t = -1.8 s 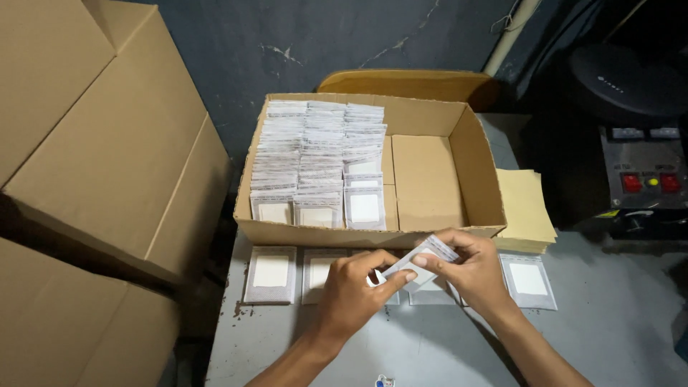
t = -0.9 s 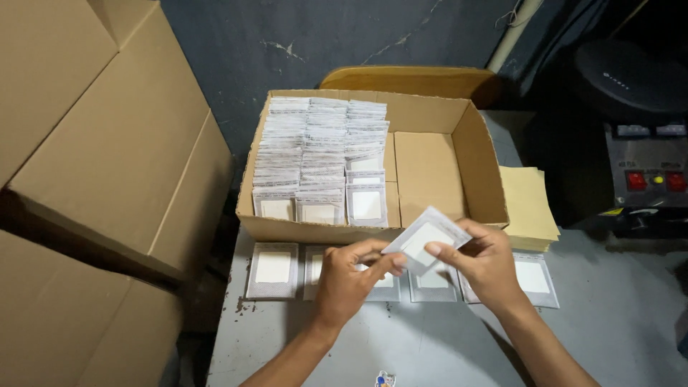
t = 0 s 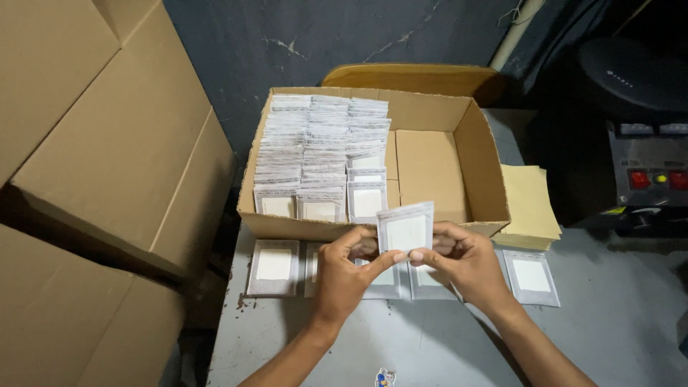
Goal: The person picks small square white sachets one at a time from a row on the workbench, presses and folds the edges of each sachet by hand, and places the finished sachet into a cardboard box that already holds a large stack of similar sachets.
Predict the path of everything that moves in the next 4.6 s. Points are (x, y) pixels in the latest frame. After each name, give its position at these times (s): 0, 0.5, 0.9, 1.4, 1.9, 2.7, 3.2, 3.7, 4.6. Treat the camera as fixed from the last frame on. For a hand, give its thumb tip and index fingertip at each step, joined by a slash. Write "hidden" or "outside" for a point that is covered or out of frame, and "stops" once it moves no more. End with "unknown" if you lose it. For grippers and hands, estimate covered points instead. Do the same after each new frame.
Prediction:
small square white sachet: (406, 231) (399, 232) (410, 240) (421, 239) (419, 250) (419, 276) (421, 275) (400, 263) (405, 242)
left hand: (405, 253)/(388, 248) (405, 256)/(391, 243) (412, 267)/(398, 252) (407, 262)/(405, 241) (400, 249)/(384, 215) (411, 257)/(398, 267) (408, 260)/(397, 277) (403, 273)/(388, 271) (401, 263)/(390, 255)
right hand: (412, 256)/(412, 236) (423, 245)/(425, 234) (415, 255)/(417, 233) (426, 248)/(433, 240) (468, 223)/(431, 206) (414, 257)/(410, 243) (430, 249)/(431, 225) (420, 260)/(417, 248) (420, 254)/(417, 247)

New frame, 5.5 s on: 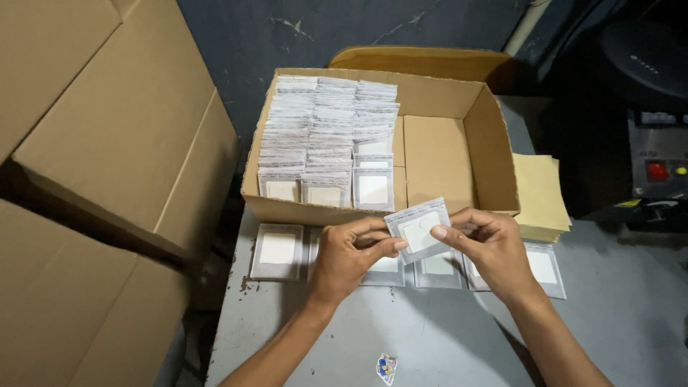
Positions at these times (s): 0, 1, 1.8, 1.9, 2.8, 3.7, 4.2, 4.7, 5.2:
small square white sachet: (419, 230) (406, 223) (398, 230) (394, 233) (260, 275) (248, 277) stops
left hand: (407, 243)/(400, 230) (391, 228)/(376, 199) (378, 228)/(364, 192) (374, 228)/(361, 193) (247, 270)/(240, 237) (220, 260)/(222, 245) (227, 262)/(231, 251) stops
right hand: (434, 231)/(435, 231) (429, 232)/(427, 224) (422, 233)/(419, 225) (421, 234)/(421, 227) (310, 264)/(316, 262) (294, 277)/(293, 270) (293, 281)/(288, 274) stops

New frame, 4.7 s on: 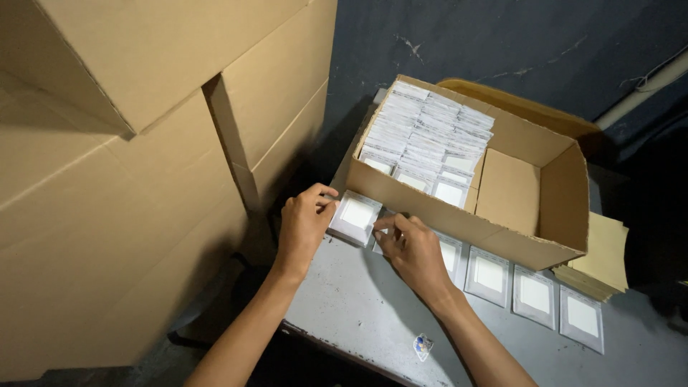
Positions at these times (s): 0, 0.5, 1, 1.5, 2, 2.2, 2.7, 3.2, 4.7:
small square white sachet: (448, 192) (448, 192) (448, 192) (448, 192) (448, 192) (448, 192) (453, 193) (471, 175) (496, 241)
left hand: (336, 203)/(339, 197) (334, 205)/(339, 199) (338, 206)/(341, 200) (339, 204)/(342, 200) (377, 179)/(381, 171) (413, 164)/(419, 158) (430, 165)/(440, 158) (433, 168)/(441, 158) (496, 237)/(480, 231)
right hand: (377, 236)/(380, 234) (379, 238)/(379, 233) (378, 238)/(381, 233) (378, 238)/(380, 232) (471, 190)/(469, 182) (491, 180)/(489, 169) (447, 198)/(473, 209) (483, 180)/(491, 172) (516, 241)/(519, 234)

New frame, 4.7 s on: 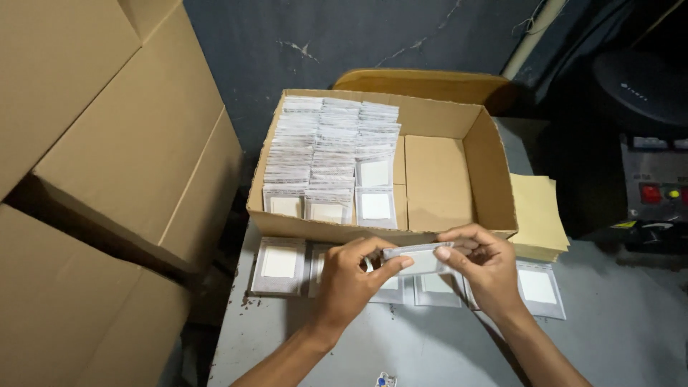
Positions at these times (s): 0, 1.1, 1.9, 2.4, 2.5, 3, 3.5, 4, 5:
small square white sachet: (417, 259) (419, 267) (409, 275) (414, 273) (416, 270) (416, 256) (404, 250) (400, 249) (409, 267)
left hand: (411, 261)/(395, 257) (415, 276)/(406, 262) (403, 251)/(390, 262) (418, 276)/(398, 271) (414, 278)/(387, 281) (406, 260)/(397, 265) (407, 255)/(390, 250) (392, 248)/(381, 230) (403, 254)/(398, 253)
right hand: (438, 251)/(440, 240) (428, 256)/(430, 250) (422, 260)/(422, 263) (424, 252)/(423, 258) (427, 251)/(425, 253) (436, 250)/(442, 233) (430, 253)/(441, 224) (415, 268)/(417, 268) (419, 261)/(420, 259)

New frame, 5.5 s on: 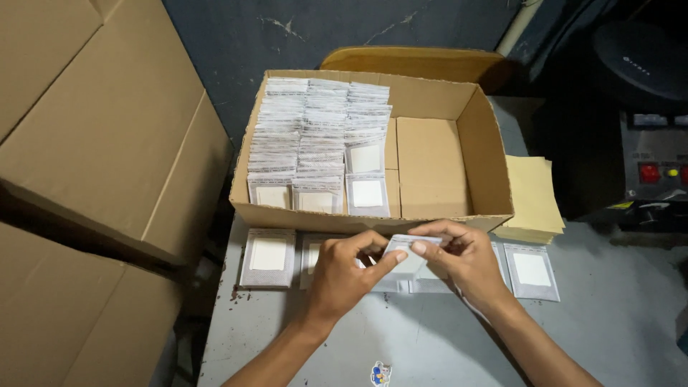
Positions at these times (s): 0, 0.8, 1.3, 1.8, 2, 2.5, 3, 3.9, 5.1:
small square white sachet: (406, 257) (405, 249) (408, 250) (411, 228) (410, 224) (412, 231) (406, 240) (414, 272) (394, 235)
left hand: (402, 253)/(389, 256) (400, 251)/(385, 257) (405, 262)/(390, 261) (403, 258)/(389, 251) (401, 254)/(388, 242) (399, 253)/(386, 243) (388, 239)/(384, 251) (406, 267)/(402, 228) (384, 241)/(359, 201)
right hand: (414, 246)/(411, 239) (424, 240)/(422, 230) (429, 230)/(426, 226) (415, 242)/(420, 223) (412, 250)/(416, 228) (437, 224)/(426, 239) (403, 255)/(408, 242) (414, 252)/(420, 219) (410, 260)/(416, 260)

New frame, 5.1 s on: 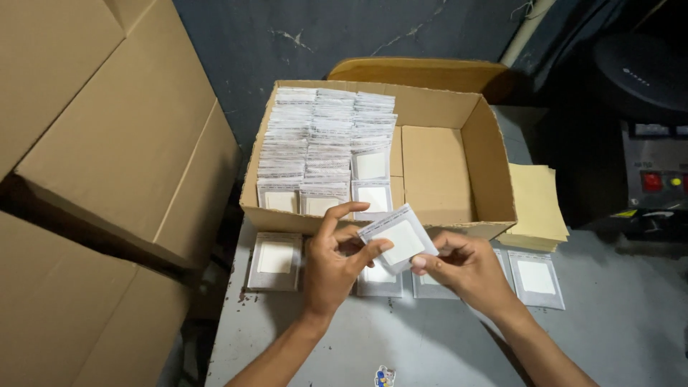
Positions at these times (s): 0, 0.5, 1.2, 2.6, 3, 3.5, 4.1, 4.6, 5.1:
small square white sachet: (399, 240) (411, 230) (424, 233) (405, 225) (402, 227) (407, 230) (411, 226) (413, 236) (422, 231)
left hand: (389, 245)/(365, 206) (391, 241)/(367, 207) (397, 250)/(377, 226) (404, 254)/(377, 203) (399, 247)/(389, 241) (410, 263)/(393, 224) (402, 253)/(385, 220) (406, 273)/(388, 217) (402, 263)/(386, 215)
right hand: (414, 264)/(421, 264) (418, 260)/(419, 252) (418, 252)/(411, 241) (418, 250)/(419, 244) (427, 247)/(439, 226) (439, 239)/(454, 223) (433, 243)/(446, 218) (430, 247)/(445, 212) (428, 252)/(441, 229)

